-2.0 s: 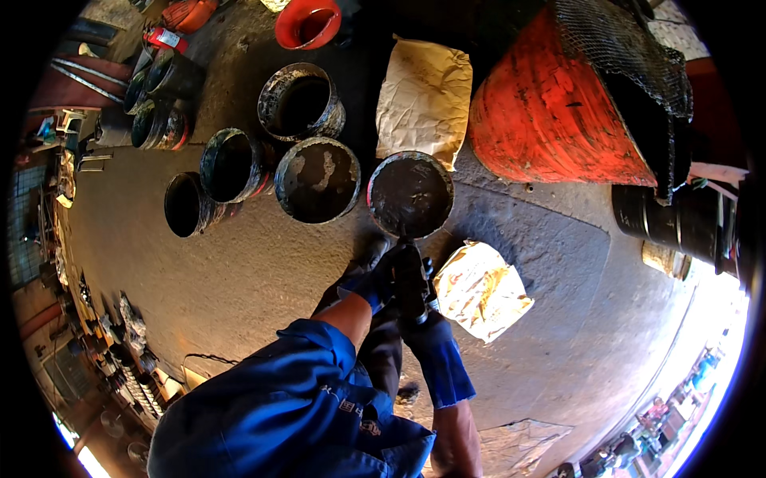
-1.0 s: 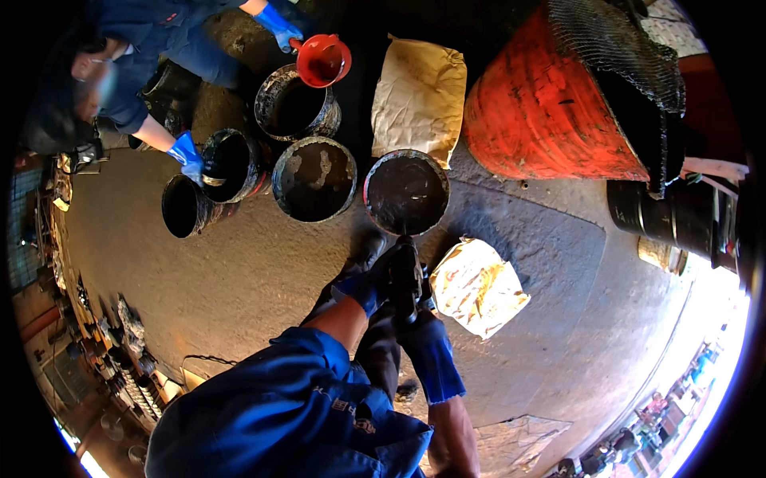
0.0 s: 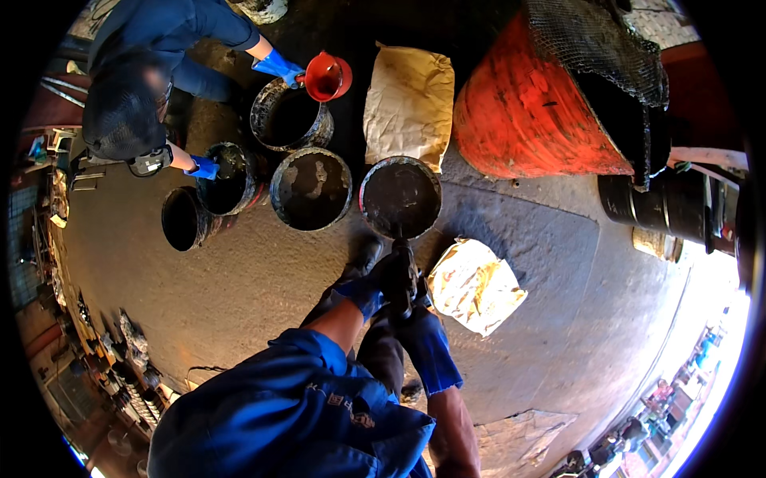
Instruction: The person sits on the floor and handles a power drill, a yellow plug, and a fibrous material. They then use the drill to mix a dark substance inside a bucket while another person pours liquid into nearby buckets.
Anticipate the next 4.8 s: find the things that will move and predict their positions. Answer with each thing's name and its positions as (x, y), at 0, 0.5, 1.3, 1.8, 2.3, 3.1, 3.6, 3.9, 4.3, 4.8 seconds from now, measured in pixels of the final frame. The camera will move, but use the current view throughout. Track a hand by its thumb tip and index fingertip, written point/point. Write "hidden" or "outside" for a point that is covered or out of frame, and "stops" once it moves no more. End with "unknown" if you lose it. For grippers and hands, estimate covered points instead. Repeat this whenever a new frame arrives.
left hand: (400, 254)/(406, 260) (394, 251)/(408, 255) (395, 251)/(411, 261) (393, 250)/(397, 259) (390, 246)/(394, 248) (398, 248)/(395, 255) (398, 246)/(393, 255) (393, 242)/(387, 253) stops
right hand: (395, 313)/(405, 311) (396, 313)/(405, 310) (394, 311)/(404, 303) (390, 310)/(401, 300) (386, 309)/(399, 297) (393, 309)/(403, 305) unknown

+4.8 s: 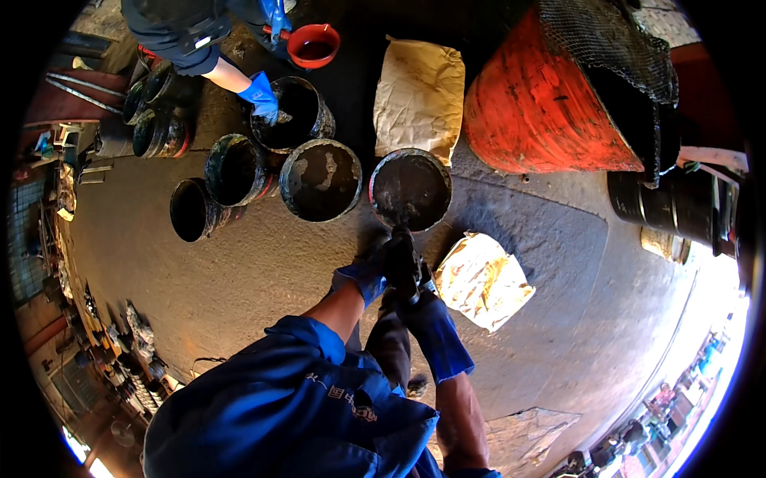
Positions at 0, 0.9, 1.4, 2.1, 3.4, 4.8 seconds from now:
left hand: (404, 236)/(393, 245) (403, 233)/(395, 249) (403, 236)/(398, 246) (407, 243)/(412, 245) (415, 244)/(421, 245) (404, 246)/(414, 256)

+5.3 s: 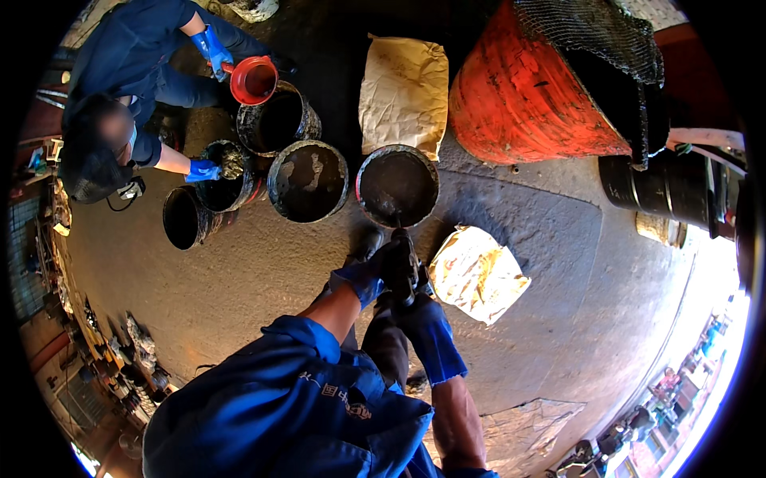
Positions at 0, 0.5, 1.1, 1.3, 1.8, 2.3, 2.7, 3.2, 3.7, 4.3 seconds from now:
black power drill with mixing shaft: (403, 266) (400, 267) (403, 266) (402, 266) (401, 269) (400, 267) (402, 265) (405, 262) (395, 257) (385, 255)
left hand: (399, 243)/(404, 252) (396, 243)/(400, 252) (402, 241)/(409, 247) (403, 241)/(407, 249) (398, 243)/(407, 245) (398, 237)/(407, 245) (402, 234)/(413, 243) (403, 236)/(416, 243) (389, 227)/(402, 236) (382, 221)/(387, 228)
right hand: (398, 304)/(409, 306) (395, 304)/(406, 305) (395, 304)/(406, 303) (396, 305)/(409, 306) (395, 306)/(407, 304) (393, 302)/(407, 301) (396, 299)/(411, 300) (399, 299)/(409, 293) (391, 296)/(402, 292) (382, 298)/(392, 290)

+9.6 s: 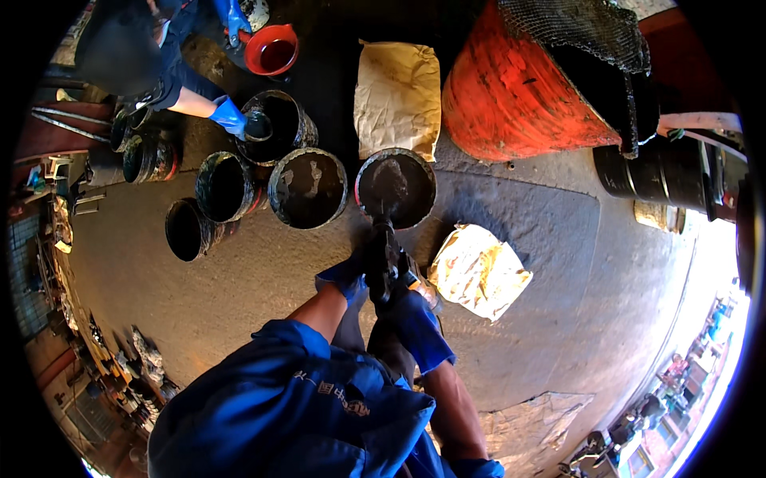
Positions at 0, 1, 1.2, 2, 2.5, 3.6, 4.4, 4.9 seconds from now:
left hand: (376, 228)/(380, 222) (382, 232)/(389, 231) (377, 228)/(385, 227) (373, 228)/(386, 226) (380, 225)/(391, 230) (388, 224)/(393, 229) (392, 228)/(399, 230) (391, 232)/(401, 235)

